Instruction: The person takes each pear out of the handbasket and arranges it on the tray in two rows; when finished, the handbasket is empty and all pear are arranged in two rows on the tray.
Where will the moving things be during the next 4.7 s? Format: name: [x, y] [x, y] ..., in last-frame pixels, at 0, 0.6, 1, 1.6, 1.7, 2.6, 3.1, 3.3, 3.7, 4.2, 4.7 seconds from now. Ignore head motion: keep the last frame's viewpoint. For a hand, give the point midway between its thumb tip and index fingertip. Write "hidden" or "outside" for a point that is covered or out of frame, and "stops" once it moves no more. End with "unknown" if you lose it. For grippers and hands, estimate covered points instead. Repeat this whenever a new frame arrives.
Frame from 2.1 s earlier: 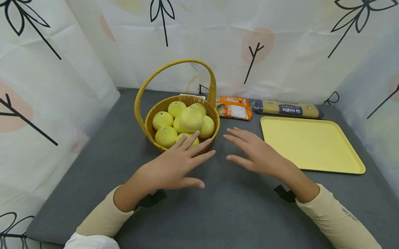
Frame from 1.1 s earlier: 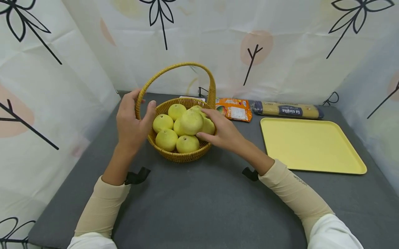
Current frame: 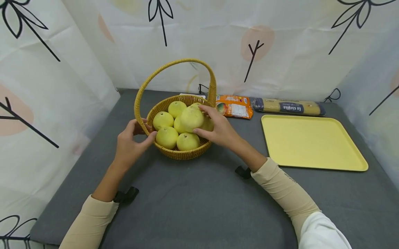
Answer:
yellow pear: [192, 118] [192, 118] [204, 121] [240, 109] [246, 107] [277, 117] [272, 115] stops
right hand: [195, 119] [192, 118] [202, 117] [241, 105] [247, 103] [277, 112] [274, 116] [276, 119] [276, 118] [267, 110] [220, 115]

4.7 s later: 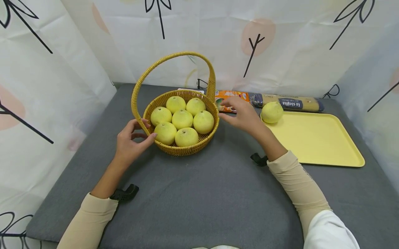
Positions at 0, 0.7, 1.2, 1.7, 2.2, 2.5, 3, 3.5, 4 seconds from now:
yellow pear: [203, 122] [202, 122] [202, 122] [201, 122] [203, 122] [203, 123] [209, 120] [223, 121] [268, 97]
right hand: [220, 111] [197, 119] [197, 120] [195, 120] [197, 120] [197, 120] [204, 119] [220, 117] [269, 90]

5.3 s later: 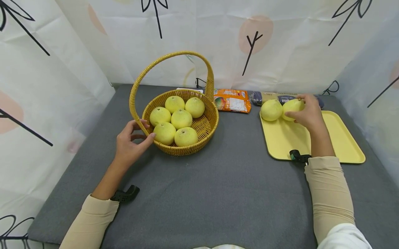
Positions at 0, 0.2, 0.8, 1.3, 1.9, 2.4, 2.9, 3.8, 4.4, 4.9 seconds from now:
yellow pear: [186, 137] [186, 137] [186, 137] [186, 137] [186, 137] [186, 137] [186, 137] [187, 135] [193, 127] [206, 121]
right hand: [293, 104] [293, 105] [293, 104] [282, 94] [224, 104] [206, 119] [192, 128] [182, 133] [191, 125] [206, 117]

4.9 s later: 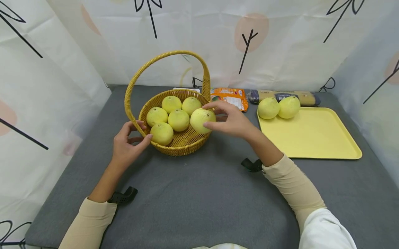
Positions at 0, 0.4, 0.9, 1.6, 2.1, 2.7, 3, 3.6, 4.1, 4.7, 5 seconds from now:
yellow pear: [203, 120] [217, 118] [242, 102] [299, 85] [320, 90] [312, 109] [309, 108] stops
right hand: [203, 117] [218, 113] [247, 96] [307, 77] [328, 81] [319, 99] [317, 100] [319, 100] [305, 85] [228, 96] [200, 103]

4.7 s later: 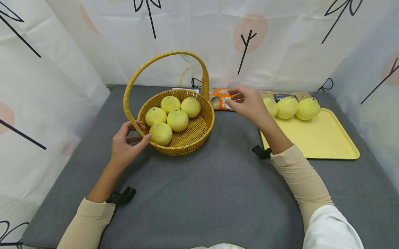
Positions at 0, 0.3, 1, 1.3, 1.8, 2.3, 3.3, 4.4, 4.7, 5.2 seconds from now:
yellow pear: [191, 107] [191, 107] [189, 106] [189, 106] [188, 104] [189, 99] [212, 106] [321, 78] [343, 86] [339, 107]
right hand: [227, 97] [199, 103] [188, 106] [188, 106] [186, 102] [186, 98] [210, 106] [324, 75] [348, 82] [343, 102]

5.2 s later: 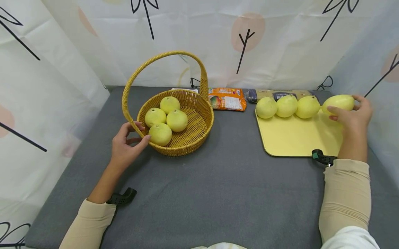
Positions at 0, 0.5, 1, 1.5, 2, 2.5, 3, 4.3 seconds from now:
yellow pear: [338, 105] [331, 113] [329, 108] stops
right hand: [342, 100] [335, 109] [335, 104] [337, 103] unknown

